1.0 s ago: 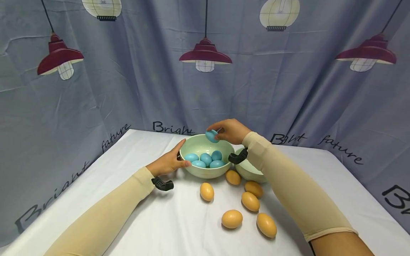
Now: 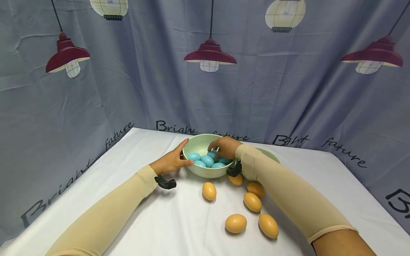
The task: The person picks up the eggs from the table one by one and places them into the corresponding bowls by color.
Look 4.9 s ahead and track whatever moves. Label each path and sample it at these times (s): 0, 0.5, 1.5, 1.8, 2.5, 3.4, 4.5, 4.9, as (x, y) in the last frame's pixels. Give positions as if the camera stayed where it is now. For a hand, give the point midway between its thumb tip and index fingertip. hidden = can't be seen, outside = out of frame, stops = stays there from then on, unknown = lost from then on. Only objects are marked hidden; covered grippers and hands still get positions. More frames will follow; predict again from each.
orange egg: (256, 189) (256, 189) (256, 189) (257, 191) (265, 183) (263, 150) (251, 166) (255, 164)
left hand: (196, 150) (199, 149) (255, 156) (254, 157) (253, 155) (251, 158) unknown
right hand: (217, 155) (235, 147) (262, 189) (261, 192) (268, 185) (266, 152) (255, 167) (259, 164)

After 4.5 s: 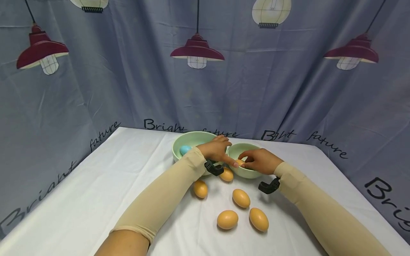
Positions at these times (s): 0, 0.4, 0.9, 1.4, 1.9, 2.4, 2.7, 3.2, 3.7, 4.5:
orange egg: (241, 198) (241, 198) (241, 198) (237, 198) (235, 194) (241, 174) (245, 158) (244, 162) (243, 163) hidden
right hand: (244, 163) (248, 160) (244, 196) (241, 199) (239, 196) (247, 176) (251, 160) (249, 162) (244, 164) (233, 177)

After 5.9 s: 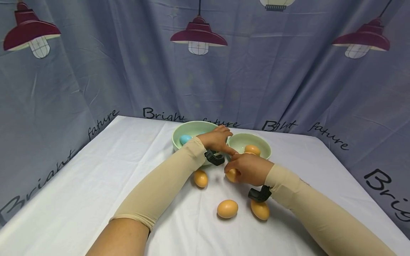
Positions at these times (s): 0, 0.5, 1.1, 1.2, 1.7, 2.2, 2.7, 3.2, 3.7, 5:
orange egg: (233, 175) (240, 173) (252, 149) (252, 149) (244, 154) stops
orange egg: (227, 208) (227, 208) (227, 208) (227, 208) (227, 208) (227, 208) (227, 208) (227, 208) (227, 208) (246, 154)
right hand: (236, 177) (243, 174) (255, 149) (256, 148) (248, 153) (247, 154) (237, 177) (231, 208) (231, 213) (251, 157)

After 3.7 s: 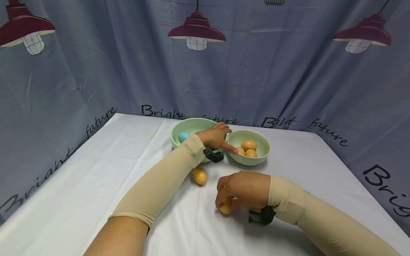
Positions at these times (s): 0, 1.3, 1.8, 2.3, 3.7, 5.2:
orange egg: (226, 206) (245, 151) (244, 143) (241, 144) (238, 147) (238, 147)
orange egg: (200, 176) (200, 176) (200, 176) (200, 176) (200, 176) (213, 191)
right hand: (230, 210) (250, 154) (247, 145) (246, 149) (204, 193) (218, 195)

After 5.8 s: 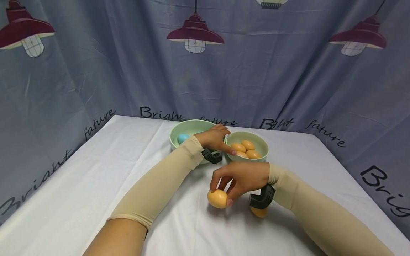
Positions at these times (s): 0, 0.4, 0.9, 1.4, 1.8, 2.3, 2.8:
orange egg: (218, 198) (230, 167) (245, 137) (241, 141) (245, 142) stops
right hand: (226, 197) (241, 165) (252, 137) (246, 139) (249, 139) (251, 184) unknown

